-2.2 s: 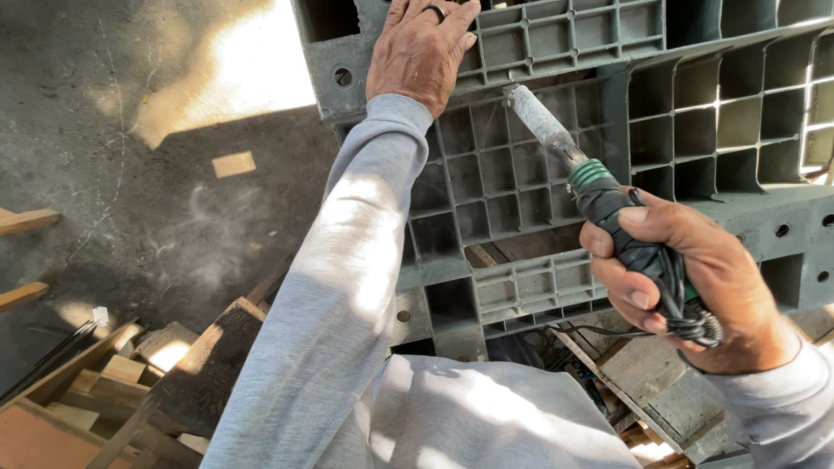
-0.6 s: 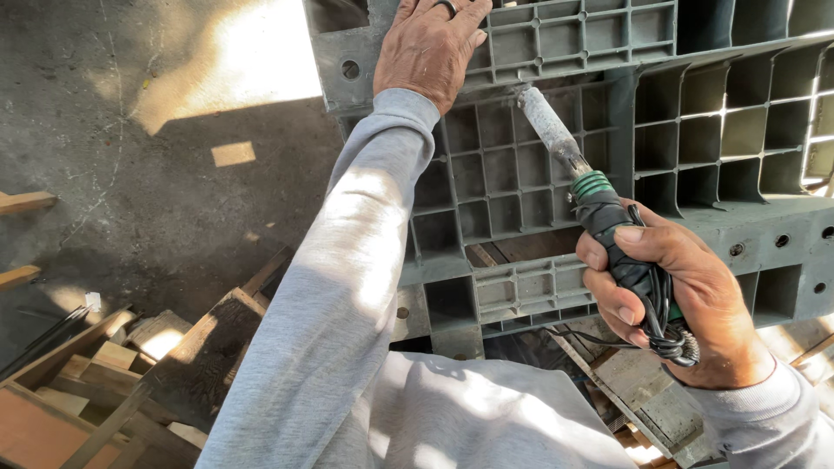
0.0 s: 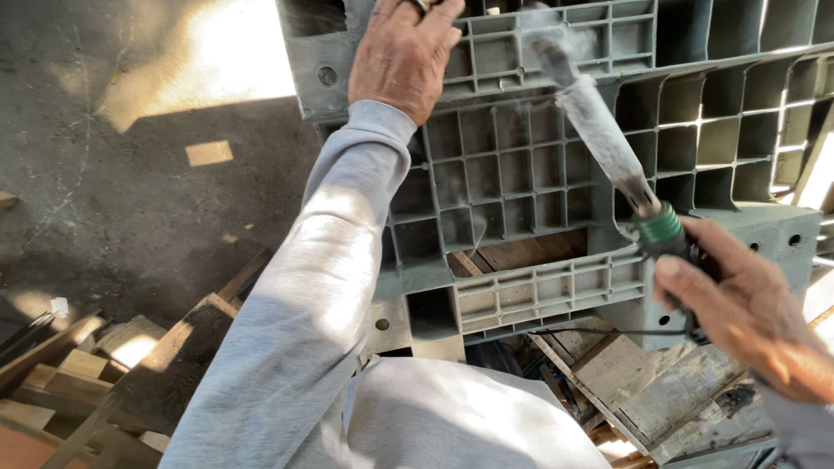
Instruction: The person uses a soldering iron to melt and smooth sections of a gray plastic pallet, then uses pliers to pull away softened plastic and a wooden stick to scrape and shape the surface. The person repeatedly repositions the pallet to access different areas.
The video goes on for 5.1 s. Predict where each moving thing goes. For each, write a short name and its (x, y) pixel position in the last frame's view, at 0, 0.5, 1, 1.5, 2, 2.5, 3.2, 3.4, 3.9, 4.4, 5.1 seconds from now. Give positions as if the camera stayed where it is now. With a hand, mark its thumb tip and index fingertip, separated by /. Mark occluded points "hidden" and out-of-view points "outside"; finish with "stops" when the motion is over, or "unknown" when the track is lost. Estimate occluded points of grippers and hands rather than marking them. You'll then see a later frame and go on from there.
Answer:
soldering iron with green and black handle: (652, 219) (663, 144) (686, 65) (668, 93) (665, 104) (661, 94) (660, 83) (652, 72) (650, 92) (648, 93) (657, 89)
left hand: (459, 35)/outside (458, 26)/(455, 9) (482, 109)/(472, 6) (465, 119)/(461, 7) (462, 128)/(460, 21) (456, 126)/(454, 24) (453, 122)/(447, 22) stops
right hand: (664, 271)/(652, 238) (715, 174)/(689, 137) (731, 51)/(692, 33) (718, 92)/(678, 74) (706, 114)/(671, 87) (707, 102)/(669, 78) (713, 87)/(668, 61) (697, 76)/(656, 47) (697, 94)/(658, 74) (696, 93)/(659, 73) (701, 93)/(668, 69)

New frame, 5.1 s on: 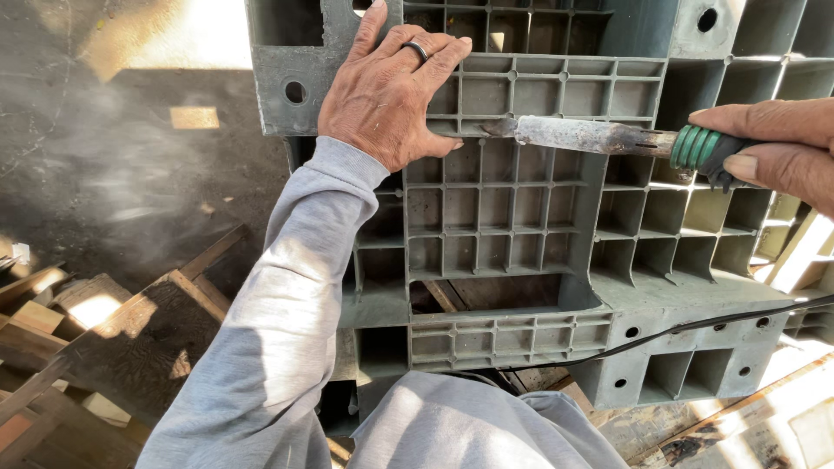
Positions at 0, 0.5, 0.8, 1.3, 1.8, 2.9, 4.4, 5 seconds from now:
soldering iron with green and black handle: (683, 146) (687, 155) (662, 197) (562, 265) (464, 319) (490, 316) (536, 289) (553, 249)
left hand: (454, 145)/(466, 38) (455, 144)/(470, 33) (480, 126)/(465, 22) (395, 51)/(395, 21) (372, 326)/(370, 315) (377, 311)/(376, 302) (378, 308)/(377, 301) (382, 307)/(383, 295)
right hand: (730, 162)/(698, 126) (733, 169)/(699, 138) (694, 224)/(677, 176) (570, 297)/(584, 247) (492, 352)/(448, 351) (473, 365)/(492, 335) (536, 332)/(552, 293) (568, 300)/(585, 254)

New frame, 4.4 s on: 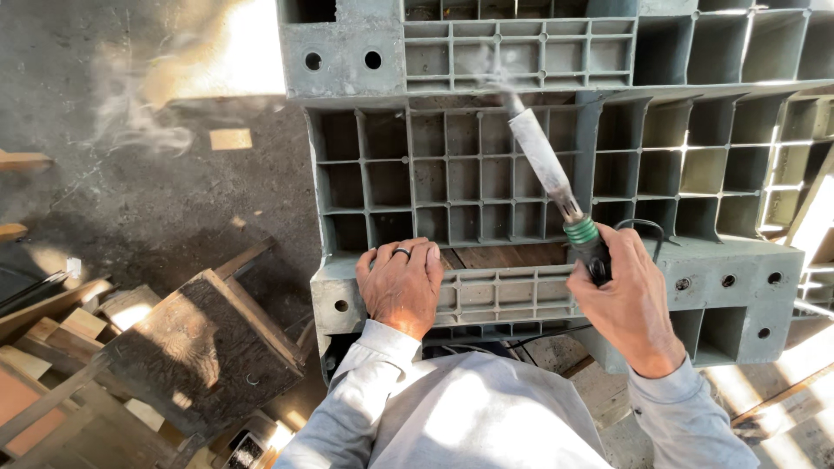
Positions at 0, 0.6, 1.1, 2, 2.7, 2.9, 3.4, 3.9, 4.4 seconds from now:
soldering iron with green and black handle: (577, 225) (590, 181) (599, 199) (698, 283) outside outside (728, 454) (625, 322) (605, 319)
gray plastic pallet: (606, 150) (606, 150) (606, 150) (606, 150) (570, 199) (557, 177) (555, 179) (484, 230) (484, 230)
left hand: (434, 253)/(431, 251) (437, 252)/(436, 246) (439, 252)/(437, 245) (343, 223)/(357, 211) (454, 265)/(428, 238) (479, 277)/(458, 245) (504, 353)/(515, 328) (463, 348)/(461, 336) (206, 354)/(217, 322)
right hand: (582, 266)/(593, 225) (609, 230)/(620, 177) (607, 244)/(622, 196) (669, 332)/(679, 307) outside outside (681, 447)/(700, 440) (594, 336)/(603, 328) (573, 342)/(586, 328)

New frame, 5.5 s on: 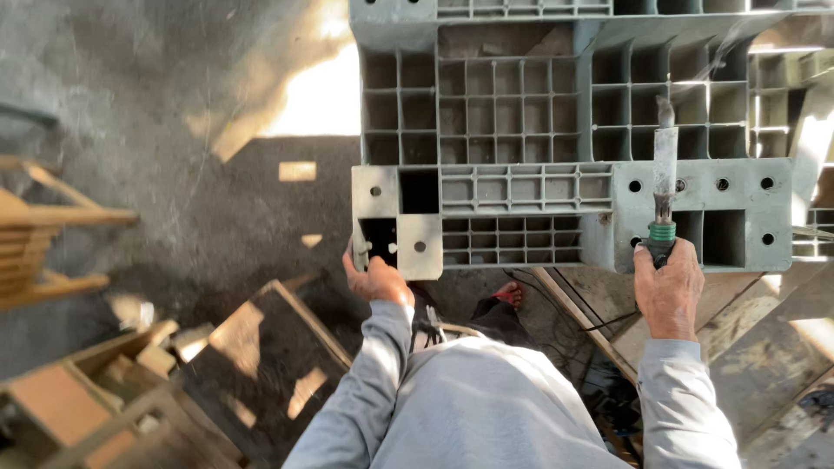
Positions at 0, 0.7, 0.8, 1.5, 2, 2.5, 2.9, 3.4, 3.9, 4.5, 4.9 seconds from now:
soldering iron with green and black handle: (662, 224) (670, 263) (668, 264) (766, 189) (732, 174) (738, 199) (729, 201) (713, 231) (720, 220) (713, 191) (709, 186)
gray plastic pallet: (612, 117) (646, 177) (641, 180) (599, 174) (591, 169) (645, 144) (635, 153) (650, 165) (652, 170) (626, 160) (608, 152)
left hand: (377, 262)/(356, 237) (354, 219)/(344, 204) (355, 213)/(343, 201) (632, 185)/(600, 183) (627, 171)/(595, 175) (633, 178)/(604, 182) (578, 168)/(581, 157) (463, 157)/(482, 164) (478, 126)/(506, 139) (484, 62)/(508, 82) (484, 48)/(484, 72)
right hand: (639, 250)/(660, 255) (644, 277)/(665, 282) (647, 279)/(667, 283) (743, 214)/(776, 199) (716, 202)/(736, 206) (721, 227)/(734, 226) (711, 219)/(724, 226) (701, 250)/(721, 243) (705, 241)/(720, 235) (696, 207)/(713, 203) (691, 198)/(710, 200)

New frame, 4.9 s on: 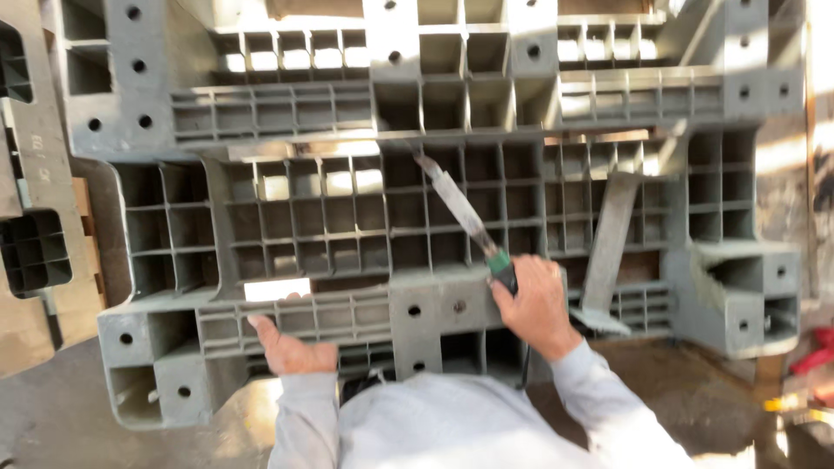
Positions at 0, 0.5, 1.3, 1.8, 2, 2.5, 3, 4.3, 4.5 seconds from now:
soldering iron with green and black handle: (495, 258) (523, 245) (711, 346) outside outside outside outside outside outside
gray plastic pallet: (456, 156) (429, 204) (407, 162) (384, 160) (384, 160) (384, 160) (384, 160) (387, 114) (377, 131)
left hand: (249, 318)/(277, 298) (389, 354)/(356, 334) (483, 193)/(463, 191) (625, 284)/(623, 256) (768, 262)/(751, 219) (766, 264)/(735, 234) (762, 262)/(730, 236) (323, 234)/(308, 233) (316, 249)/(293, 250)
right hand: (491, 281)/(505, 271) (528, 282)/(539, 268) (697, 363)/(717, 354) outside outside outside outside (337, 181)/(320, 173) (334, 162)/(320, 158)

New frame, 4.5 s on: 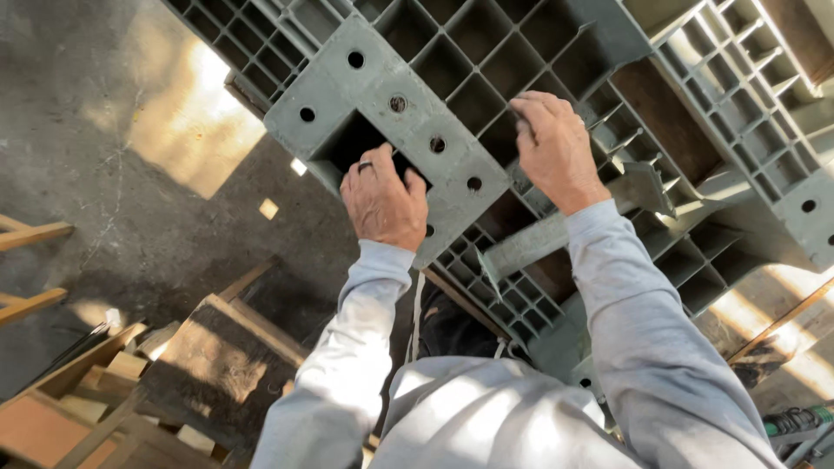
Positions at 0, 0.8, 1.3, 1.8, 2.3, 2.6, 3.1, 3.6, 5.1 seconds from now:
gray plastic pallet: (547, 104) (545, 179) (536, 250) (566, 350) stops
broken ribbed gray plastic piece: (573, 224) (573, 224) (573, 224) (587, 343) outside outside outside outside outside
left hand: (408, 176)/(387, 150) (387, 162)/(387, 157) (396, 287)/(384, 270) (511, 401)/(487, 367) outside outside outside outside outside
right hand: (520, 126)/(516, 105) (517, 124)/(484, 106) (547, 270)/(530, 258) (674, 310)/(680, 299) outside outside outside outside outside

